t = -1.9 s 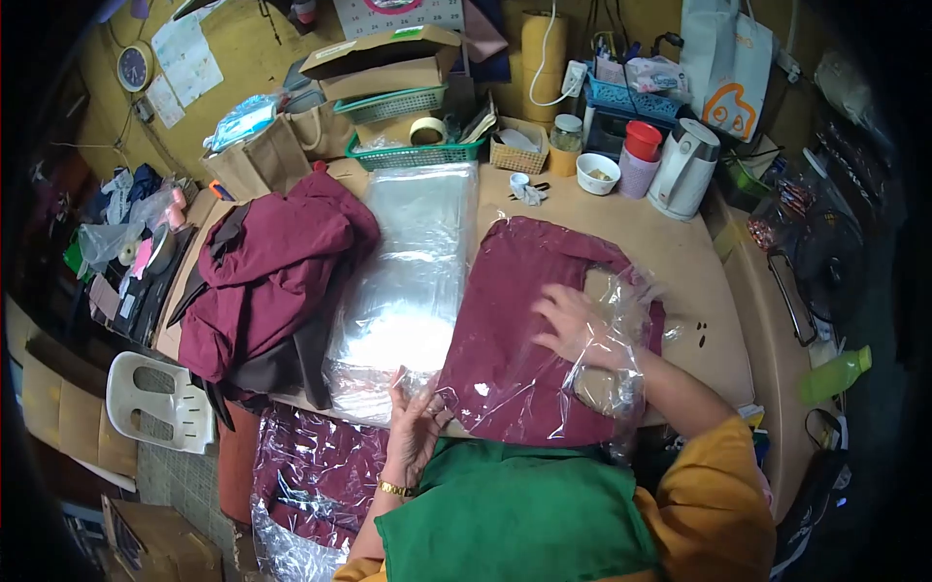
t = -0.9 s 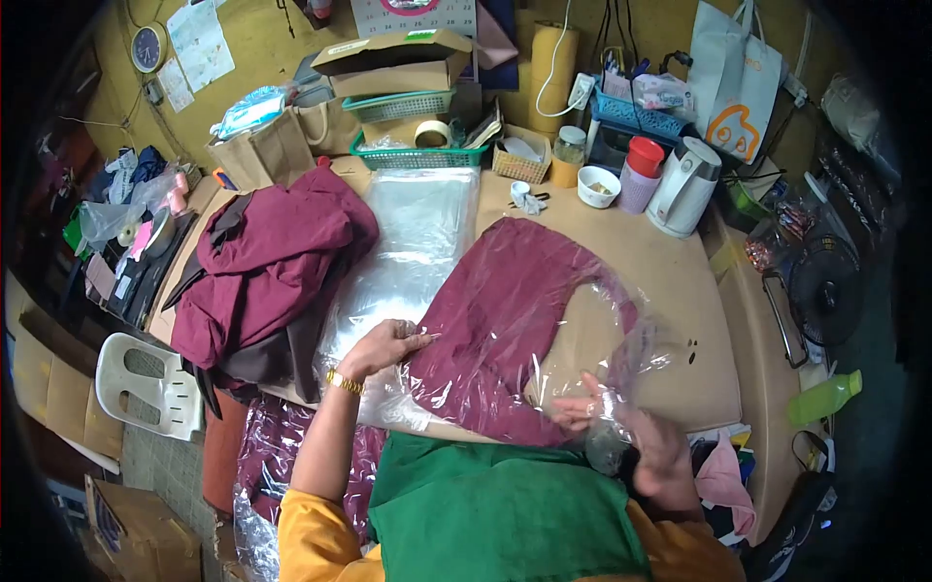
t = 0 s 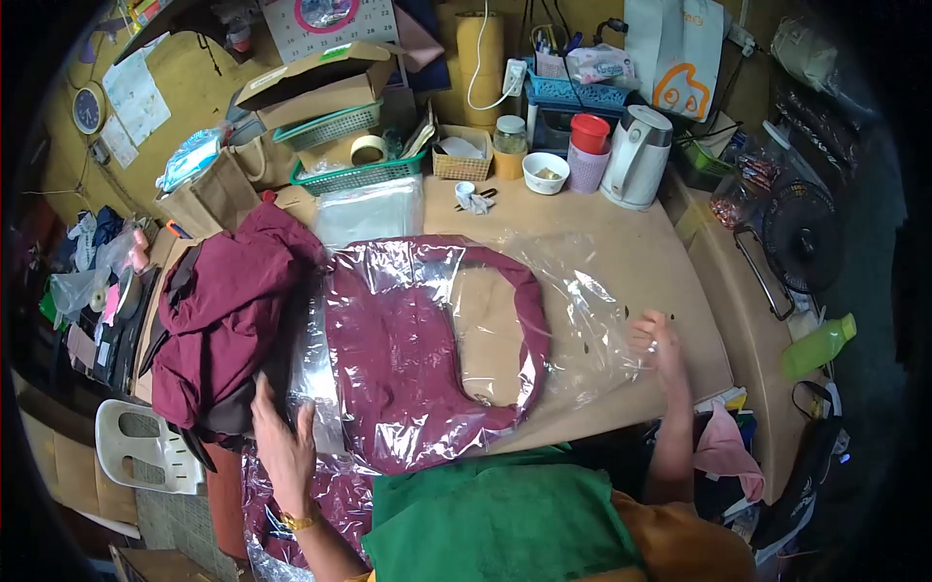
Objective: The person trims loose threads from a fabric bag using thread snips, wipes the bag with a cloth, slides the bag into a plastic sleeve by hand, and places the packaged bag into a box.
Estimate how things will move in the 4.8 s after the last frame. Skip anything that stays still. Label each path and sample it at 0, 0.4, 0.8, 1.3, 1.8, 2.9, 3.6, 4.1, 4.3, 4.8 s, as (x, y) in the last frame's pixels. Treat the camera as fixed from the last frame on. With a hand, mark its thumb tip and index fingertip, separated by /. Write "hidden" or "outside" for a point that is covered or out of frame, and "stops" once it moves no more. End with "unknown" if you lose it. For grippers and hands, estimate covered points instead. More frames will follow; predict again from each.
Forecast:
maroon fabric shoulder bag: (415, 354) (425, 345) (429, 341) (430, 341) (430, 349) (376, 355) stops
clear plastic sleeve: (473, 346) (501, 330) (473, 334) (477, 331) (471, 340) (444, 340) (432, 339) (411, 330) stops
left hand: (307, 406)/(265, 378) (420, 349)/(389, 313) (419, 349)/(390, 314) (418, 348)/(390, 313) (418, 348)/(390, 312) (364, 366)/(324, 318) (410, 298)/(409, 301) (287, 256)/(284, 273) (310, 268)/(287, 272) (238, 248)/(255, 260)
right hand: (651, 319)/(641, 318) (689, 303)/(698, 304) (540, 250)/(533, 238) (595, 218)/(593, 219) (568, 239)/(567, 256) (577, 312)/(566, 301) (562, 280)/(561, 293) (631, 266)/(629, 261) (599, 260)/(613, 257) (620, 259)/(624, 256)

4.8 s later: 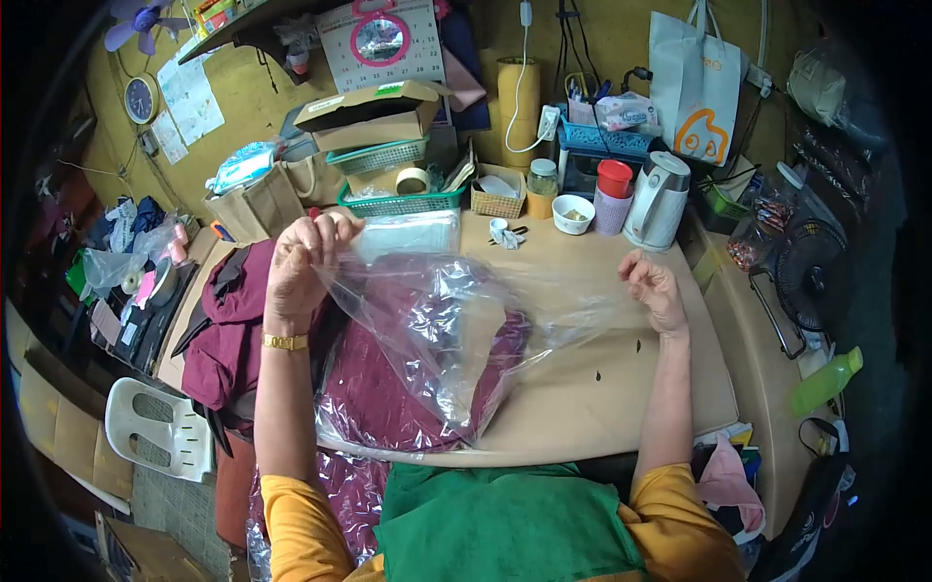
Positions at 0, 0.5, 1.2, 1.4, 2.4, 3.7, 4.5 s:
clear plastic sleeve: (444, 335) (447, 340) (435, 347) stops
left hand: (314, 248)/(323, 261) (293, 229)/(309, 236) (485, 332)/(478, 316) (489, 337)/(487, 333) (487, 357)/(501, 340) (496, 368)/(489, 369) (487, 375)/(491, 356)
right hand: (627, 291)/(633, 289) (657, 270)/(647, 276) (522, 298)/(524, 300) (540, 307)/(539, 292) (521, 314)/(483, 310) (488, 369)/(493, 343) (497, 342)/(495, 354)

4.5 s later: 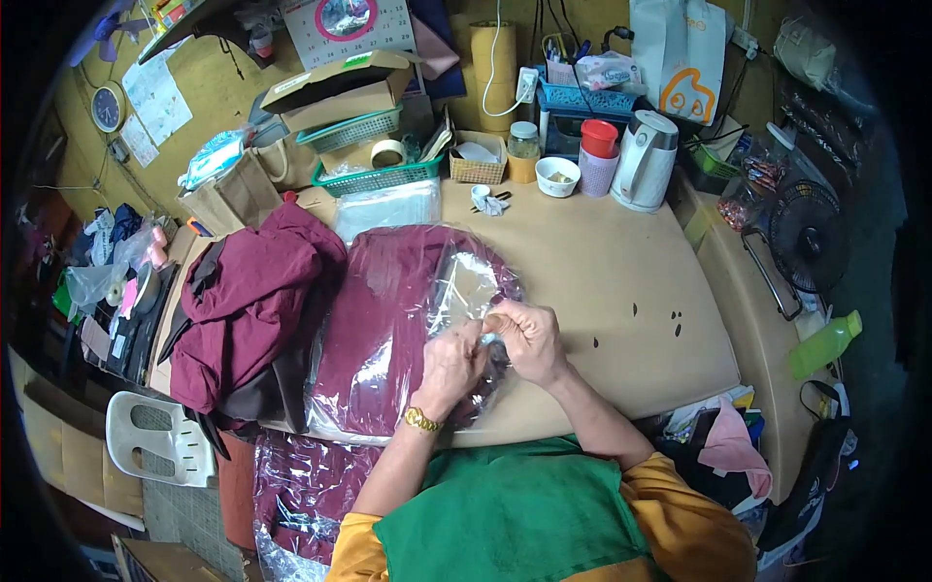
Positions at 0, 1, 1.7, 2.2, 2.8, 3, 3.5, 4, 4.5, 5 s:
maroon fabric shoulder bag: (403, 326) (403, 326) (403, 326) (403, 326) (403, 326) (403, 326) (403, 326) (430, 321) (432, 344) hidden
clear plastic sleeve: (419, 327) (416, 323) (414, 326) (414, 327) (413, 329) (414, 327) (422, 325) (467, 325) (473, 340) (475, 345)
left hand: (480, 349)/(482, 329) (480, 330)/(481, 331) (491, 344)/(484, 342) (489, 342)/(487, 335) (493, 346)/(481, 337) (508, 354)/(503, 335) (499, 345)/(492, 350) (452, 342)/(428, 308) (457, 364)/(435, 327) unknown
right hand: (488, 314)/(487, 327) (497, 338)/(491, 333) (498, 329)/(498, 326) (502, 335)/(495, 328) (507, 339)/(509, 340) (518, 332)/(514, 341) (531, 311)/(534, 315) (578, 318)/(578, 320) (561, 347)/(581, 321) (589, 327)/(601, 291)

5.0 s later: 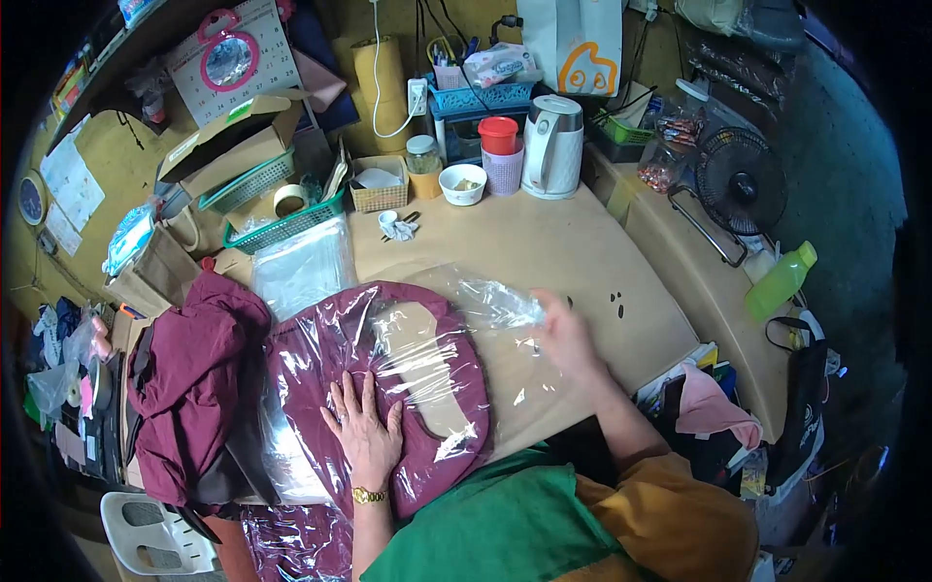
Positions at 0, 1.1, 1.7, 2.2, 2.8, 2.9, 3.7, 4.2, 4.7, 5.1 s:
maroon fabric shoulder bag: hidden (373, 398) (368, 394) (371, 394) (375, 394) (375, 400) (462, 338) stops
clear plastic sleeve: (412, 381) (424, 383) (411, 380) (418, 363) (428, 365) (415, 376) (411, 353) (383, 367) (396, 368) (392, 378)
right hand: (525, 335)/(528, 296) (502, 288)/(508, 262) (487, 299)/(480, 280) (533, 213)/(538, 198) (546, 297)/(539, 272) (513, 294)/(509, 262) (547, 293)/(558, 256) (438, 295)/(444, 261) (427, 279)/(436, 246) (517, 304)/(522, 273)

